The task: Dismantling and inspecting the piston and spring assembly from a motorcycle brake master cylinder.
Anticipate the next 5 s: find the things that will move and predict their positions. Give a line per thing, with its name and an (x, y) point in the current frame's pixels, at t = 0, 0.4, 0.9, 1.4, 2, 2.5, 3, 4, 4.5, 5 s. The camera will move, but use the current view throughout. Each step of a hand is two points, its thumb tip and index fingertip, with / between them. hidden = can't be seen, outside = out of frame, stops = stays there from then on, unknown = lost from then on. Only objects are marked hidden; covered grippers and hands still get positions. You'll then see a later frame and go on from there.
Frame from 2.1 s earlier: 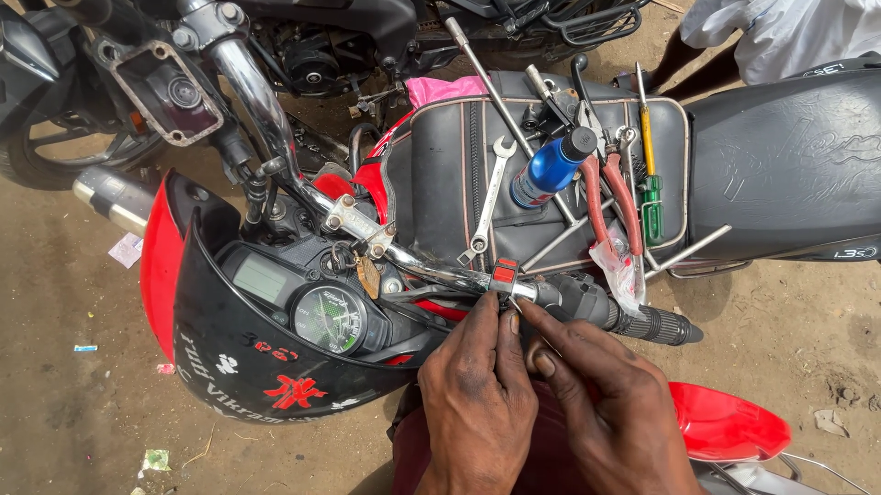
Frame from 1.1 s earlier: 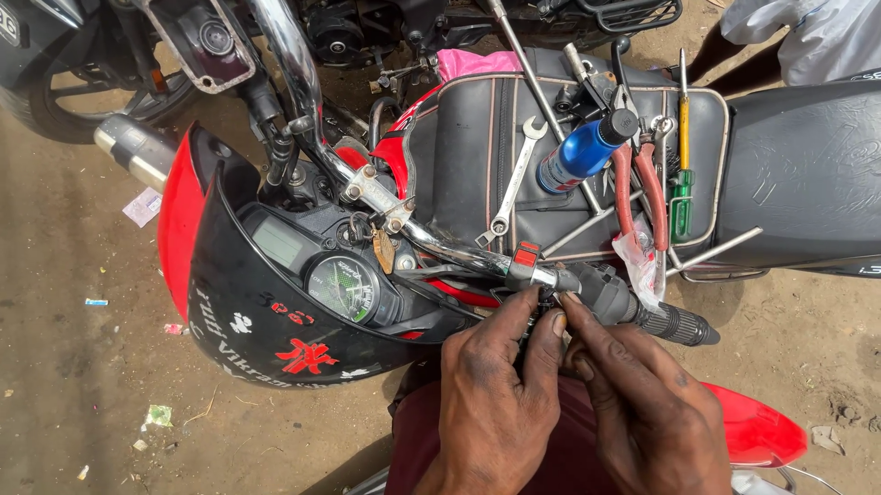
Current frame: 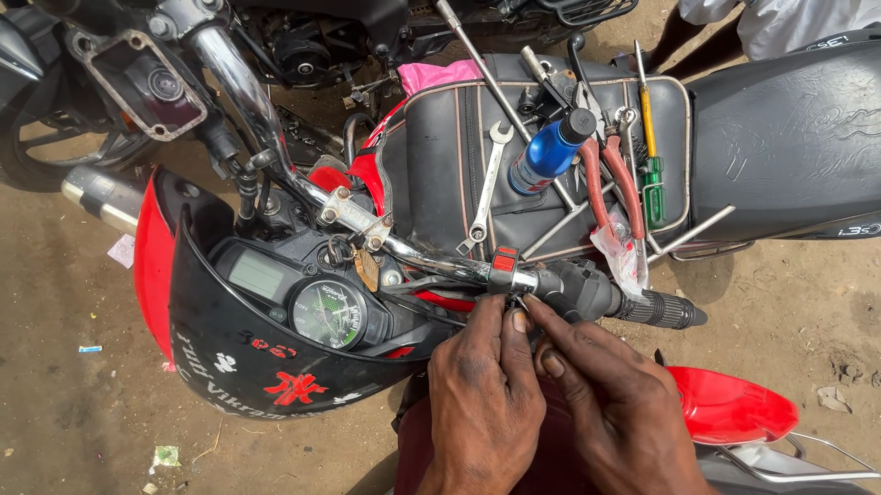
small red-handled screwdriver: hidden (536, 348) hidden hidden (537, 316) hidden hidden hidden hidden hidden
small black and metal brake piston: (515, 302) (503, 315) (506, 299) (517, 300) (514, 286) (516, 306) hidden hidden (492, 350) (509, 379)
left hand: (516, 311)/(522, 320) (500, 317)/(505, 361) (518, 310)/(527, 301) (522, 311)/(529, 299) (517, 295)/(526, 310) (515, 317)/(515, 319) (499, 341)/(479, 351) (472, 394)/(467, 374) (462, 399)/(460, 363) (500, 370)/(521, 395)
right hand: (549, 366)/(537, 303) (540, 389)/(523, 325) (557, 360)/(537, 298) (562, 368)/(530, 304) (532, 334)/(540, 286) (524, 340)/(538, 299) (527, 364)/(506, 295) (517, 366)/(492, 318) (512, 364)/(487, 328) (538, 367)/(519, 337)

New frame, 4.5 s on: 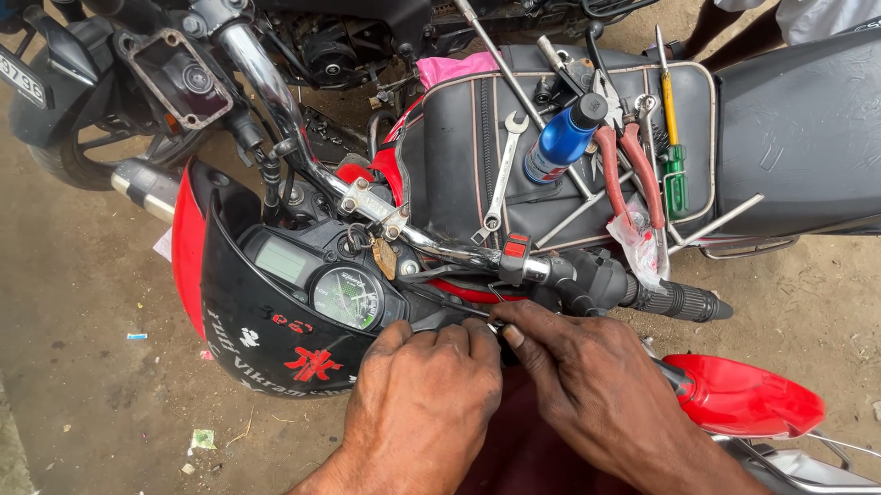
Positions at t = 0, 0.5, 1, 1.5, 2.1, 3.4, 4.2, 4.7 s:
small red-handled screwdriver: hidden hidden hidden hidden hidden (742, 235) (682, 151) (715, 260)
small black and metal brake piston: (497, 327) (511, 353) (514, 346) (510, 363) (522, 360) (729, 172) (579, 235) (643, 215)
left hand: (467, 374)/(466, 340) (500, 342)/(522, 368) (522, 364)/(506, 361) (511, 388)/(495, 395) (503, 405)/(499, 346) (741, 173)/(755, 180) (580, 241)/(585, 233) (652, 222)/(648, 213)
right hand: (516, 340)/(493, 306) (542, 343)/(524, 314) (543, 363)/(522, 321) (547, 385)/(510, 334) (541, 371)/(528, 343) (688, 248)/(705, 204) (656, 166)/(659, 130) (705, 276)/(686, 221)

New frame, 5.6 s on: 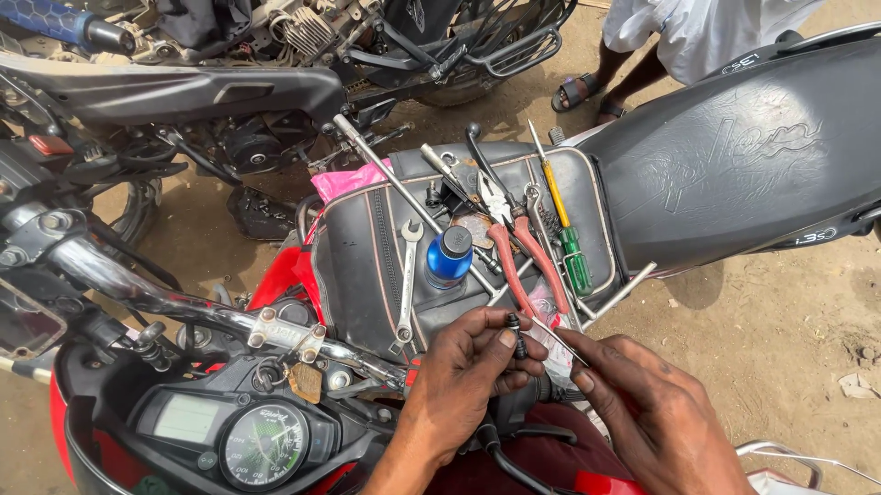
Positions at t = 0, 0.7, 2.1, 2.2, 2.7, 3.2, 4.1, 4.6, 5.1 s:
small red-handled screwdriver: (580, 360) (586, 363) (542, 360) (543, 358) (526, 347) (518, 340) (530, 350) (528, 342) (516, 340)
small black and metal brake piston: (516, 337) (484, 334) (494, 335) (502, 337) (487, 326) (482, 328) (488, 325) stops
left hand: (509, 331)/(526, 321) (508, 333)/(512, 315) (499, 337)/(533, 337) (505, 338)/(529, 347) (496, 330)/(509, 343) (491, 328)/(505, 341) (488, 324)/(514, 340) (493, 323)/(510, 343) (496, 329)/(508, 348)
right hand: (578, 379)/(566, 322) (574, 385)/(558, 325) (570, 384)/(531, 334) (570, 375)/(537, 332) (541, 372)/(517, 332) (531, 352)/(506, 324) (545, 371)/(519, 338) (532, 354)/(510, 333) (523, 357)/(508, 332)

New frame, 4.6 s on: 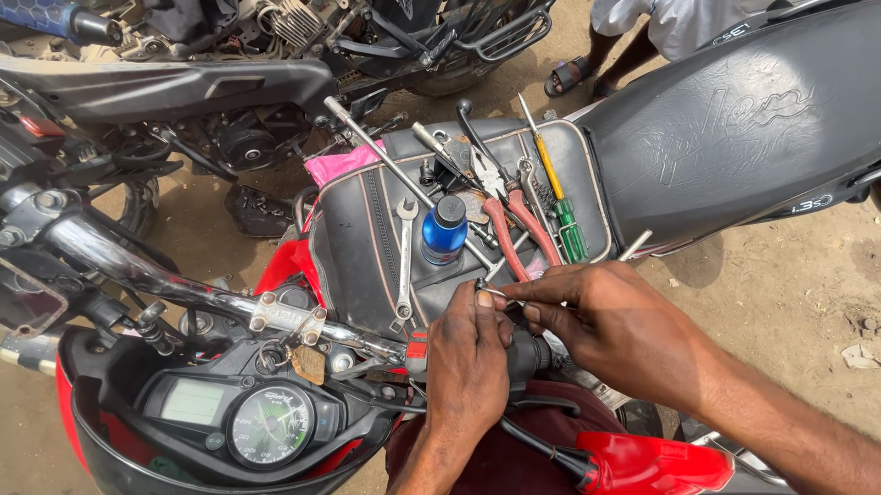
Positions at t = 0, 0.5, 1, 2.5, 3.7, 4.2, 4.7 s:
small red-handled screwdriver: (522, 304) (510, 303) (517, 301) hidden hidden hidden (536, 287)
small black and metal brake piston: (482, 289) (483, 292) (486, 298) (488, 292) (529, 253) (525, 263) (513, 273)
left hand: (487, 289)/(505, 310) (490, 295)/(503, 314) (497, 302)/(502, 306) (495, 295)/(496, 299) (535, 259)/(530, 293) (533, 280)/(524, 293) (493, 319)/(492, 283)
right hand: (526, 314)/(504, 297) (517, 317)/(502, 296) (533, 315)/(519, 306) (529, 347)/(509, 282) (559, 330)/(551, 261) (561, 306)/(539, 245) (543, 301)/(513, 250)

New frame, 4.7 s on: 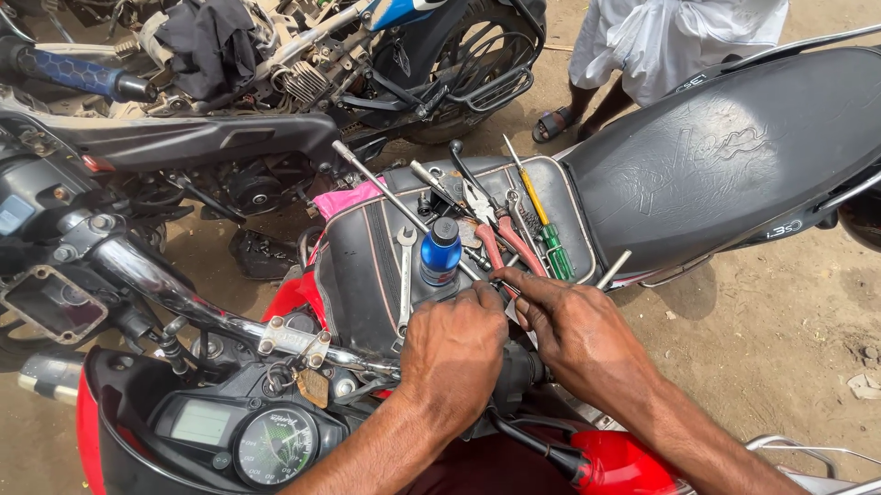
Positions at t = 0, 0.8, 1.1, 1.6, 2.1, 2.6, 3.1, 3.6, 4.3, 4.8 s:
small red-handled screwdriver: (515, 296) (523, 292) (525, 297) (524, 298) (521, 299) (530, 285) (531, 285) (529, 288) (534, 282) hidden
small black and metal brake piston: (496, 286) (500, 283) (501, 287) (502, 279) (503, 272) (504, 264) (505, 270) hidden hidden (506, 292)
left hand: (480, 328)/(477, 296) (502, 299)/(490, 284) (497, 287)/(517, 318) (479, 324)/(481, 287) (465, 298)/(487, 264) (498, 263)/(493, 295) (493, 290)/(488, 281) (476, 294)/(488, 258) (486, 297)/(500, 261) (508, 301)/(500, 293)
right hand: (521, 307)/(493, 265) (528, 302)/(504, 265) (531, 306)/(506, 267) (530, 307)/(507, 272) (522, 306)/(506, 278) (539, 288)/(515, 247) (536, 288)/(510, 250) (536, 296)/(515, 262) (537, 291)/(517, 270) (520, 298)/(513, 278)

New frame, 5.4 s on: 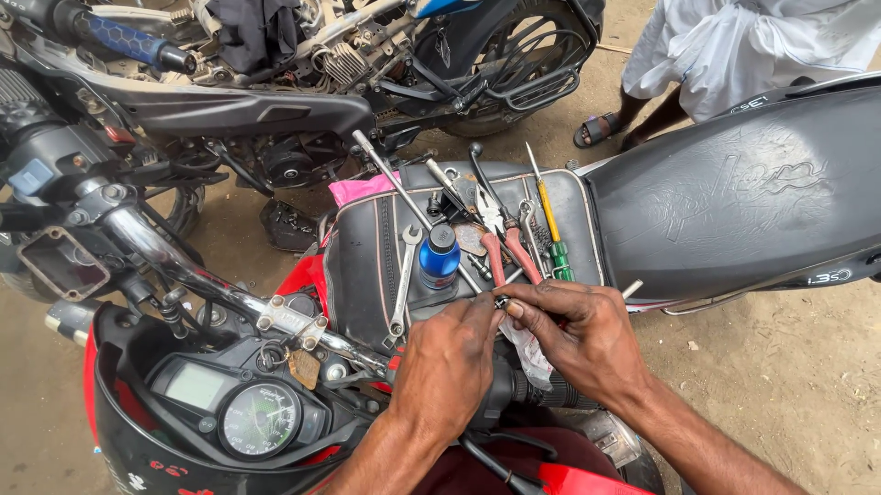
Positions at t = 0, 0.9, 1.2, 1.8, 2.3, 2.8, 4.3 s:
small black and metal brake piston: (500, 302) (483, 313) (449, 311) (461, 310) (488, 315) (517, 320) (475, 348)
small black rubber seal ring: (504, 300) (506, 257) (503, 258) (497, 260) (567, 289) (538, 310) (528, 333)
left hand: (501, 317)/(496, 306) (490, 326)/(476, 305) (454, 324)/(445, 308) (464, 320)/(467, 292) (482, 289)/(483, 258) (535, 332)/(523, 292) (530, 349)/(525, 346)
right hand: (513, 315)/(503, 292) (512, 267)/(511, 263) (484, 282)/(487, 277) (505, 271)/(501, 258) (574, 295)/(559, 290) (542, 317)/(529, 311) (552, 348)/(547, 317)

